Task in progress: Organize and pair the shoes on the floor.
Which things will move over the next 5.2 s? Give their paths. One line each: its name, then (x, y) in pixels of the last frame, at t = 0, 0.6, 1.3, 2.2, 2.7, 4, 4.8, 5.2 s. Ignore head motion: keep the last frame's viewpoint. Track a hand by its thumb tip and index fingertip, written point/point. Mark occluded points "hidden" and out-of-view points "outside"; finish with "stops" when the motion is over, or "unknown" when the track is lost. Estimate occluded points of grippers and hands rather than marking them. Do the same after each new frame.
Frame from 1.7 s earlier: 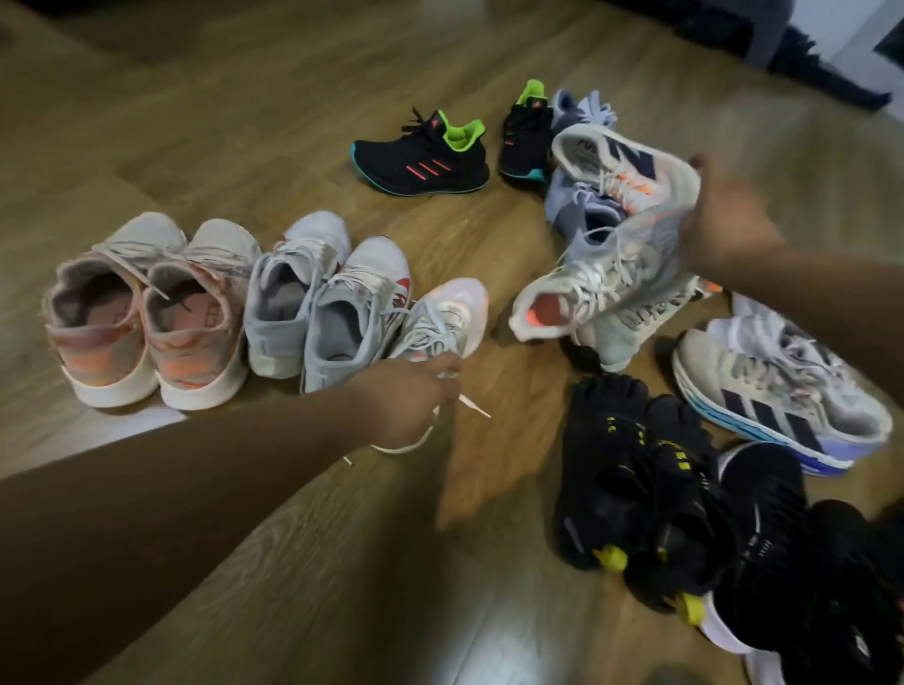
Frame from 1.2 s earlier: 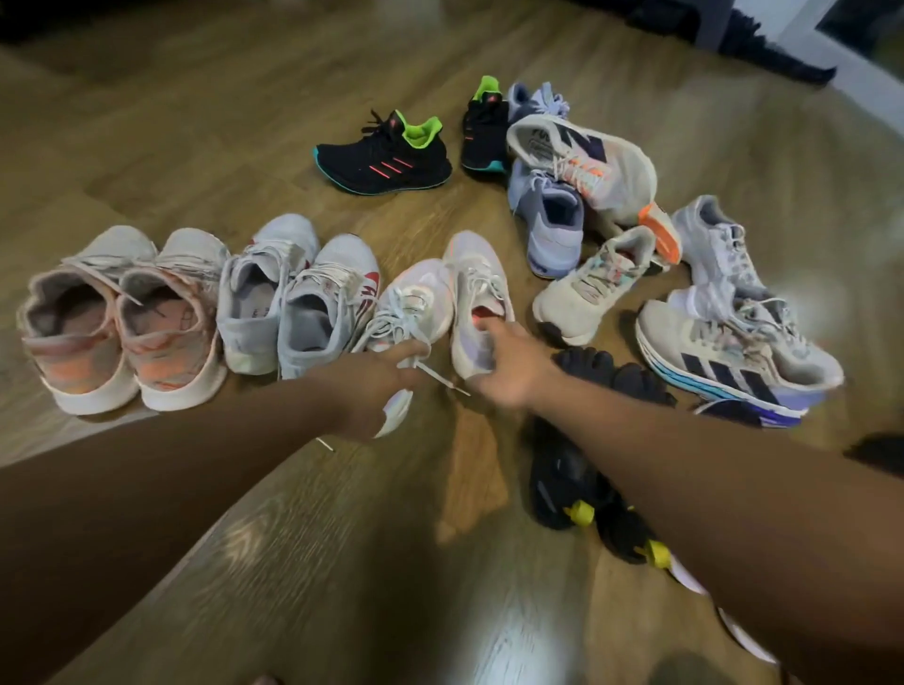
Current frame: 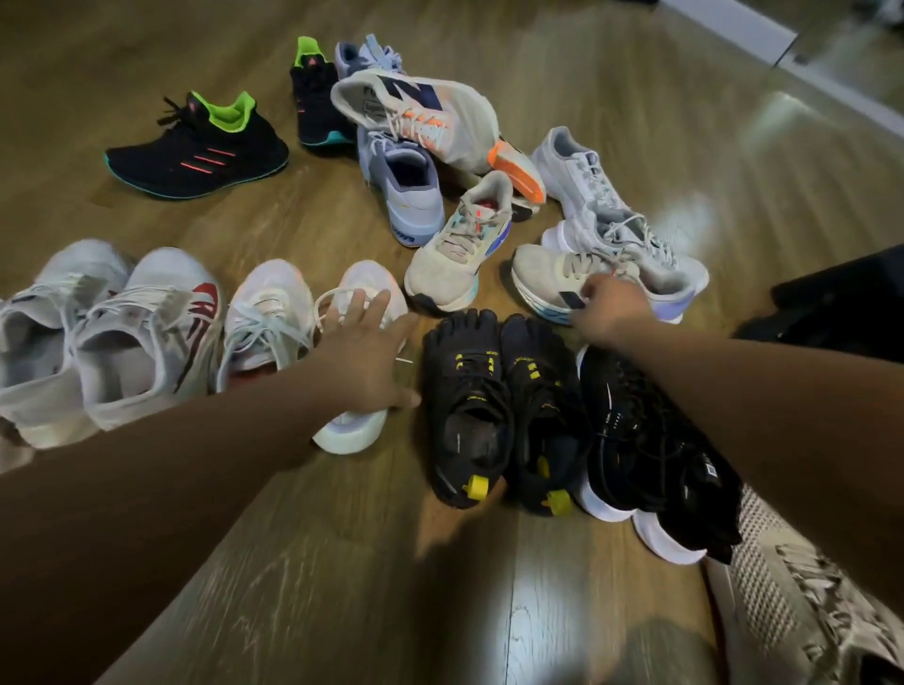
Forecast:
cream Adidas running shoe with blue sole: (586, 287) (595, 269) (506, 278) (609, 468) (590, 676) outside stops
cream Adidas running shoe with blue sole: (460, 244) (460, 244) (460, 244) (743, 416) (702, 676) outside stops
plain white sneaker: (643, 250) (643, 250) (643, 250) (643, 250) (643, 250) (643, 250) (643, 250) (656, 231)
left hand: (421, 394)/(414, 305) (398, 381)/(406, 307) (396, 367)/(409, 309) (440, 343)/(403, 325) (428, 358)/(401, 338) (402, 379)/(384, 335) (599, 182)/(599, 110) (569, 153)/(570, 124)
right hand: (580, 308)/(593, 291) (643, 211)/(643, 203) (508, 237)/(492, 211) (717, 563)/(680, 529) outside (551, 626)/(585, 608) (784, 240)/(783, 199) (593, 199)/(603, 203)

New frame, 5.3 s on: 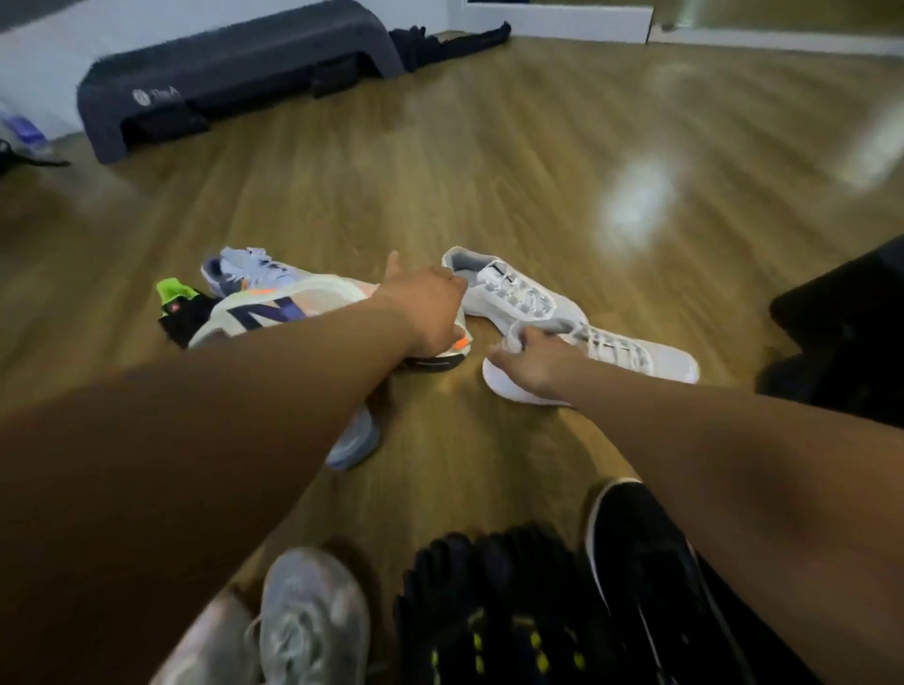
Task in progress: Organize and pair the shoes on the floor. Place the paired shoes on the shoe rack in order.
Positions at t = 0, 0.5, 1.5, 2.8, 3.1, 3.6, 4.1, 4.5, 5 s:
plain white sneaker: (590, 364) (588, 340) (617, 334) outside outside stops
plain white sneaker: (511, 294) (522, 282) (522, 340) outside stops
left hand: (464, 324)/(455, 291) (472, 287)/(474, 283) (476, 434)/(472, 408) unknown
right hand: (476, 343)/(513, 344) (497, 329)/(510, 329) (600, 441)/(610, 429) unknown

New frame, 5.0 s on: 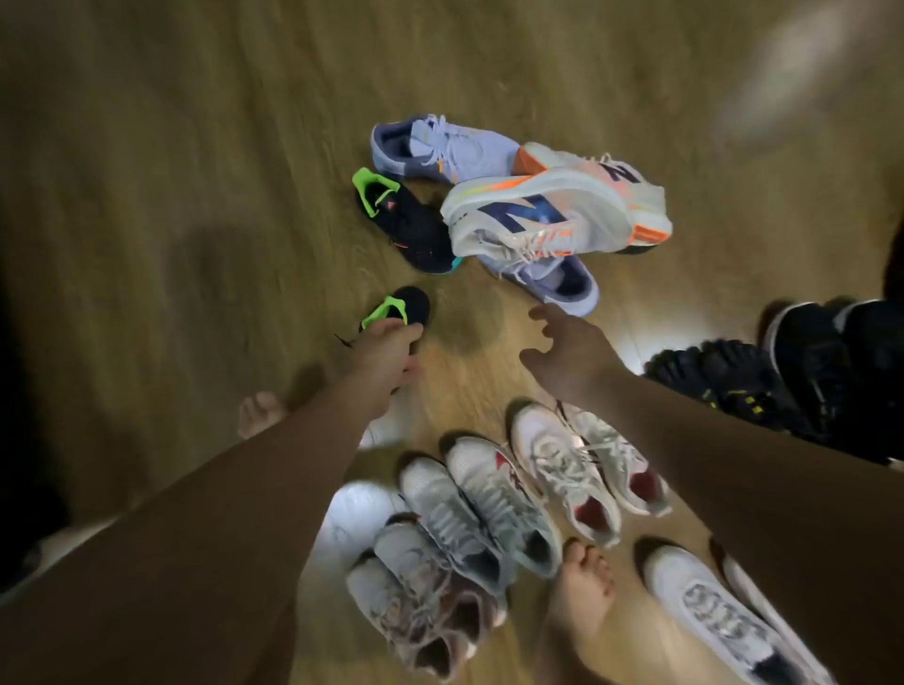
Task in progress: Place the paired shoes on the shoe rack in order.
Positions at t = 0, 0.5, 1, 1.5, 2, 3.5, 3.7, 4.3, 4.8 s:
black sneaker with neon green collar: (393, 319) (376, 323) (268, 233) (243, 232) (272, 234) stops
black sneaker with neon green collar: (405, 222) (405, 222) (382, 213) (321, 229) stops
lavender sneaker with orange accents: (444, 151) (444, 151) (444, 151) (444, 151) (444, 151) hidden (426, 21) (497, 74) (497, 74)
lavender sneaker with orange accents: (551, 280) (551, 280) (551, 280) (551, 280) (551, 280) (488, 106) (484, 125) stops
white and orange New Balance sneaker: (537, 220) (537, 220) (537, 220) (537, 220) (562, 188) (567, 38) (567, 38) (663, 122) (707, 221)
white and orange New Balance sneaker: (614, 191) (614, 191) (614, 191) (614, 191) (614, 191) (614, 191) (614, 191) (614, 191) (646, 147)
left hand: (418, 327)/(413, 325) (394, 351)/(392, 330) (278, 267)/(271, 270) (309, 334)/(313, 331) (382, 171)/(397, 157) unknown
right hand: (525, 352)/(530, 313) (383, 246)/(376, 212) (350, 180)/(371, 172) (326, 244)/(319, 257) (476, 189)/(488, 232) (473, 122)/(465, 118) (574, 125)/(556, 151) (637, 158)/(636, 192) (670, 280)/(670, 258)

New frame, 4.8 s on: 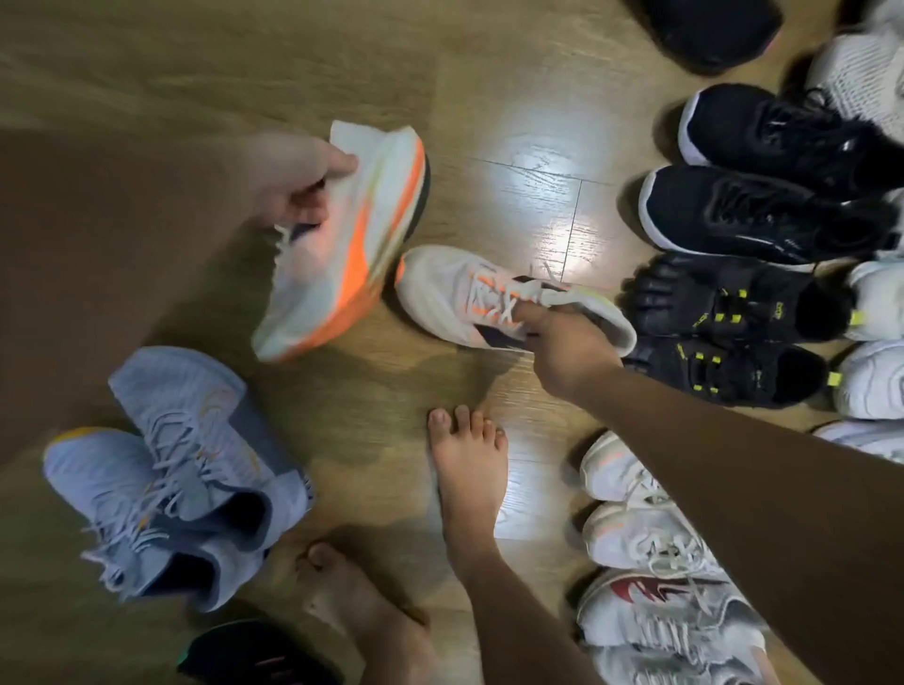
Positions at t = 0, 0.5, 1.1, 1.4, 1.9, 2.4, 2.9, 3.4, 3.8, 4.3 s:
white and orange New Balance sneaker: (508, 304) (400, 315) (311, 321) (312, 328) (171, 390) outside hidden hidden outside outside
white and orange New Balance sneaker: (343, 240) (405, 155) (434, 185) (455, 238) (375, 242) outside outside outside outside outside
left hand: (361, 169)/(351, 177) (432, 206)/(431, 195) (316, 401)/(316, 392) (183, 467)/(185, 447) (50, 613)/(52, 601) outside unknown
right hand: (543, 347)/(511, 315) (373, 364)/(355, 349) (357, 325)/(419, 267) (364, 349)/(409, 322) (207, 379)/(272, 363) outside unknown

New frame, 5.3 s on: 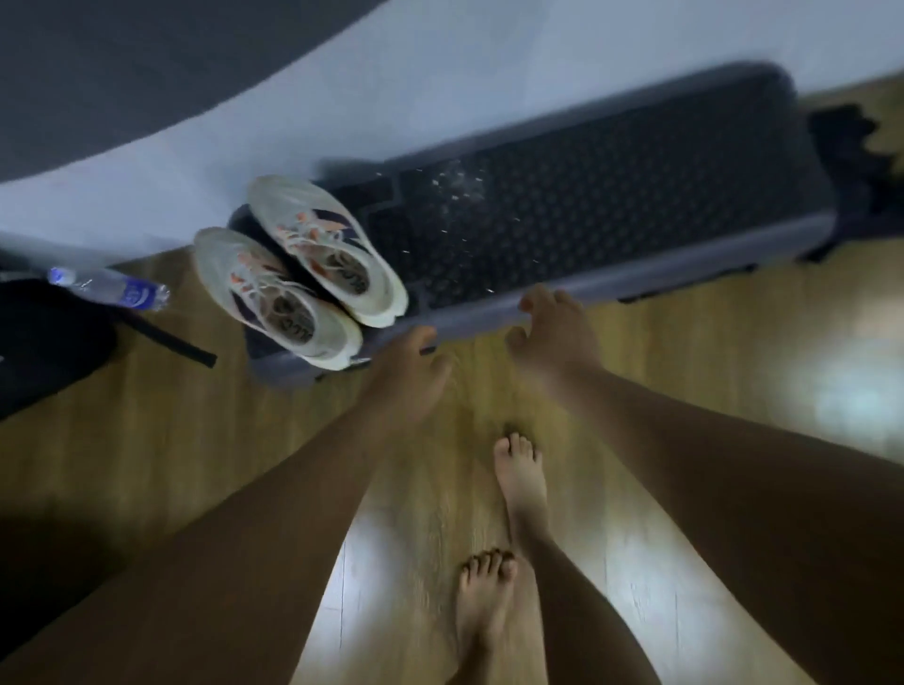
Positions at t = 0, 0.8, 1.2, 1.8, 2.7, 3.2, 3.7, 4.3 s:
lavender sneaker with orange accents: outside outside outside outside (551, 310) (428, 210) (429, 221) (427, 243)
lavender sneaker with orange accents: outside outside outside outside (660, 301) (496, 184) (497, 192) (460, 180)
left hand: (456, 357)/(447, 337) outside outside outside (524, 374)/(514, 343) (453, 261)/(430, 246) (431, 292)/(443, 292) (469, 315)/(456, 319)
right hand: (525, 331)/(529, 306) outside outside outside (592, 366)/(609, 351) (472, 258)/(487, 245) (508, 257)/(500, 262) (481, 248)/(491, 234)

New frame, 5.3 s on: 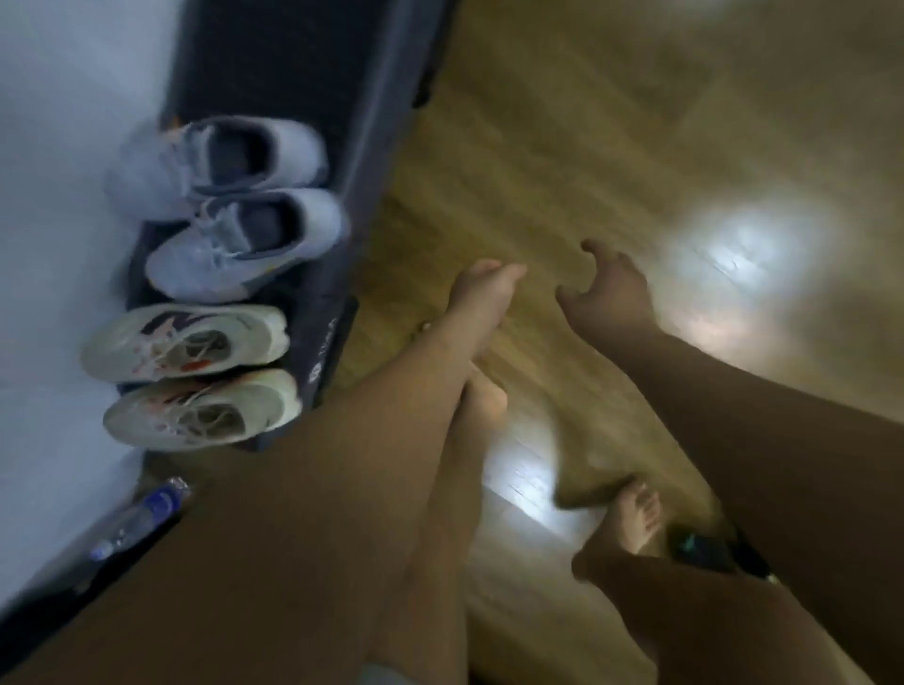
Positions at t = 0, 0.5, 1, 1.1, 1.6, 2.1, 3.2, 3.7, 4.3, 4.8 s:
black sneaker with neon green collar: (730, 588) (730, 588) (730, 588) (730, 588) (745, 597) (827, 633) (645, 119) outside outside outside
black sneaker with neon green collar: (713, 551) (713, 551) (713, 551) (713, 551) (757, 534) (848, 592) (710, 66) outside outside outside
left hand: (525, 262)/(515, 265) (807, 500)/(795, 486) (862, 631)/(856, 619) (843, 612)/(839, 603) (781, 572)/(790, 567) (885, 603)/(896, 581) (660, 203)/(600, 193) (361, 59)/(363, 77) (365, 138)/(378, 153) outside
right hand: (558, 287)/(582, 242) (848, 532)/(862, 510) outside/(828, 681) (821, 679)/(811, 665) (751, 601)/(770, 593) (844, 610)/(841, 595) (657, 156)/(654, 148) outside outside outside

